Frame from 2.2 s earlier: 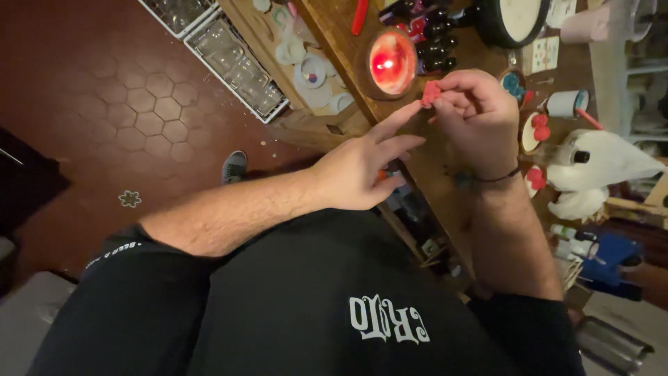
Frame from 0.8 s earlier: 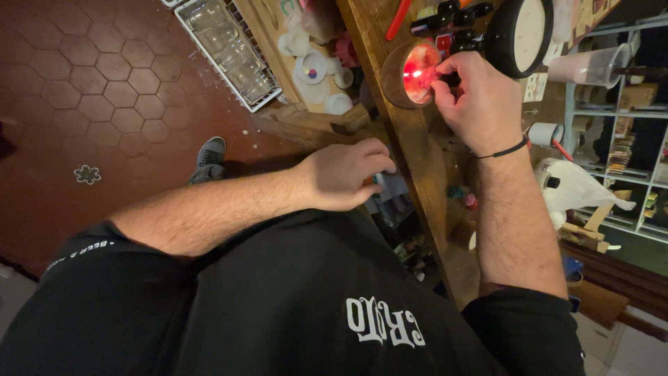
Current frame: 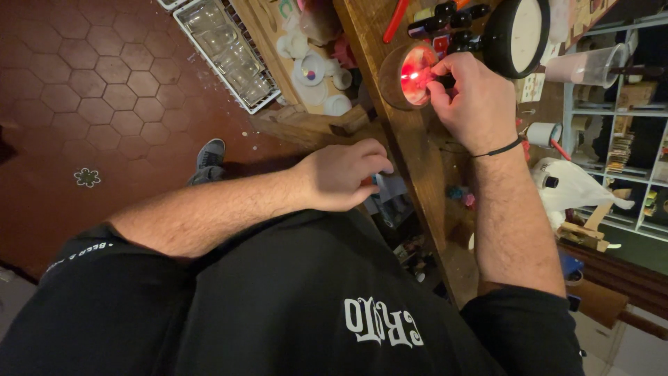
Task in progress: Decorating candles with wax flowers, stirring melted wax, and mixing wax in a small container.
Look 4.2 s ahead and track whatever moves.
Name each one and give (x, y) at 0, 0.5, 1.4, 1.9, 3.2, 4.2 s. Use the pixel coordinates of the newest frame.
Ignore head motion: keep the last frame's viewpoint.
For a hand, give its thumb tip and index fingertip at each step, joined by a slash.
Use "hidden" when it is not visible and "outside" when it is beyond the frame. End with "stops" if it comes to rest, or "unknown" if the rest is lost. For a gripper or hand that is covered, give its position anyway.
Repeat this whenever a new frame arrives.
red wax flower: (424, 76) (431, 74) (453, 83) (456, 80) (505, 62) (465, 89)
left hand: (375, 193)/(387, 170) (372, 192)/(386, 171) (374, 198)/(388, 180) (375, 202)/(387, 182) (373, 199)/(386, 179) (371, 209)/(386, 186)
right hand: (434, 86)/(442, 74) (443, 86)/(454, 70) (467, 81)/(481, 71) (470, 79)/(484, 65) (513, 81)/(528, 67) (473, 92)/(473, 86)

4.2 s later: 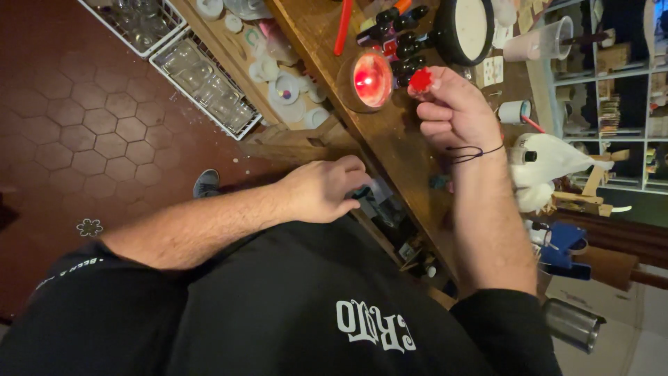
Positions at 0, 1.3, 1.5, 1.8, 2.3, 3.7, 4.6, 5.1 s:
red wax flower: (421, 81) (513, 225) (515, 248) (501, 257) (486, 260) (460, 224) stops
left hand: (356, 210)/(366, 185) (403, 223)/(411, 208) (430, 232)/(441, 216) (447, 248)/(458, 208) (446, 239)/(459, 197) (443, 240)/(462, 199) stops
right hand: (428, 83)/(428, 77) (516, 224)/(518, 212) (519, 250)/(521, 238) (498, 256)/(511, 248) (490, 260)/(507, 252) (464, 226)/(464, 213) (460, 224)/(462, 209) (504, 236)/(511, 223)

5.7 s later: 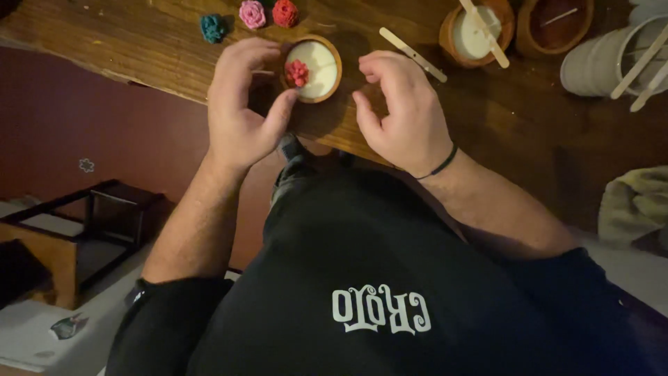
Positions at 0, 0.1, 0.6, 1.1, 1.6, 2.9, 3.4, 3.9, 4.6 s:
left hand: (294, 86)/(278, 55) (295, 82)/(279, 55) (299, 74)/(296, 62) (302, 68)/(302, 67) (303, 67)/(300, 69) (302, 68)/(303, 65) (302, 69)/(303, 66) (303, 69)/(302, 66) (274, 107)/(263, 118)
right hand: (362, 92)/(363, 68) (359, 92)/(360, 65) (358, 95)/(353, 71) (361, 96)/(354, 74) (355, 94)/(339, 79) (357, 91)/(337, 80) (357, 94)/(337, 79) (357, 92)/(337, 79) (358, 97)/(344, 72)

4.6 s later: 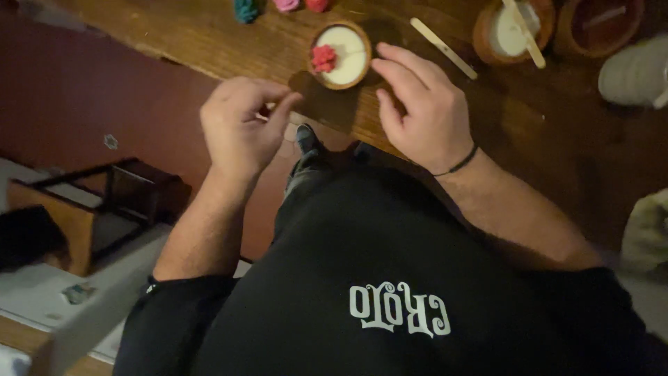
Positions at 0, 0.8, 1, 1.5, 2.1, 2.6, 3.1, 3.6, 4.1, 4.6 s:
small wooden bowl candle: (339, 55) (345, 47) (340, 50) (339, 48) (334, 56) (339, 71) stops
left hand: (299, 92)/(289, 101) (344, 114)/(322, 77) (334, 99)/(312, 64) (356, 91)/(303, 21) (351, 99)/(304, 35) (313, 115)/(277, 68) (241, 95)/(253, 107) (242, 61)/(252, 90) (202, 22)/(206, 40) (213, 79)/(232, 65)
right hand: (386, 88)/(374, 61) (391, 108)/(392, 50) (382, 115)/(380, 64) (352, 34)/(334, 27) (340, 49)/(334, 51) (379, 150)/(398, 150) (447, 198)/(459, 177) outside outside outside

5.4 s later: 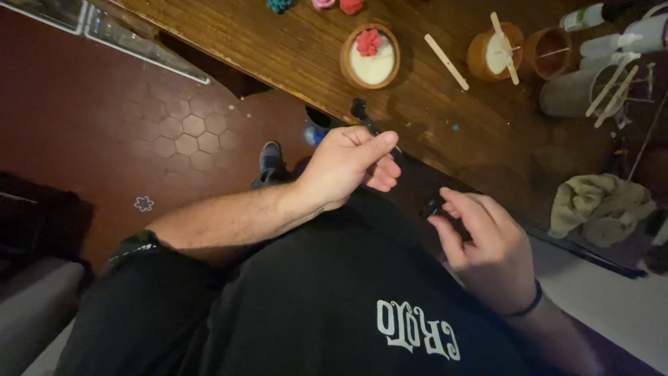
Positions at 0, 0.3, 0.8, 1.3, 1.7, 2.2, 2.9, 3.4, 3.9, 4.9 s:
black wick trimmer scissors: (401, 160) (417, 160) (440, 146) (444, 130) (440, 124) (437, 122) (434, 118) stops
left hand: (394, 135)/(383, 159) (409, 129)/(404, 156) (415, 159)/(399, 172) (363, 106)/(352, 25) (355, 96)/(363, 30) (352, 97)/(372, 52) (356, 98)/(373, 53) (357, 98)/(374, 51) (360, 95)/(366, 40) (363, 77)/(364, 25)
right hand: (434, 218)/(441, 193) (451, 209)/(449, 180) (476, 201)/(488, 159) (471, 189)/(493, 140) (473, 181)/(491, 137) (468, 178)/(485, 137) (470, 171)/(483, 130) (478, 164)/(485, 131) (484, 156)/(483, 139) (462, 167)/(479, 125)

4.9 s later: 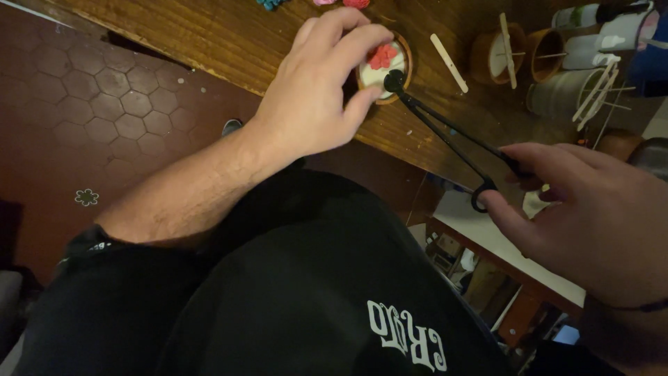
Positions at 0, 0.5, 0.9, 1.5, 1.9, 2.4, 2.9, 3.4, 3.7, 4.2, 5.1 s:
black wick trimmer scissors: (451, 135) (451, 134) (448, 132) (447, 130) (446, 130) (444, 129) (455, 144) (450, 140) (445, 136) (444, 128) (436, 131)
left hand: (377, 92)/(385, 35) (387, 50)/(393, 48) (385, 47)/(391, 52) (386, 49)/(393, 52) (391, 50)/(395, 50) (387, 51)/(395, 51) (375, 55)/(403, 33) (363, 79)/(406, 66) (360, 77)/(402, 73) (359, 77)/(400, 73) (363, 78)/(403, 68)
right hand: (483, 193)/(502, 149) (487, 189)/(505, 152) (485, 189)/(502, 149) (482, 194)/(505, 142) (483, 195)/(502, 149) (488, 190)/(493, 164) (496, 204)/(512, 158) (488, 199)/(505, 152) (480, 196)/(504, 143) (476, 190)/(502, 141) (470, 197)/(484, 164)

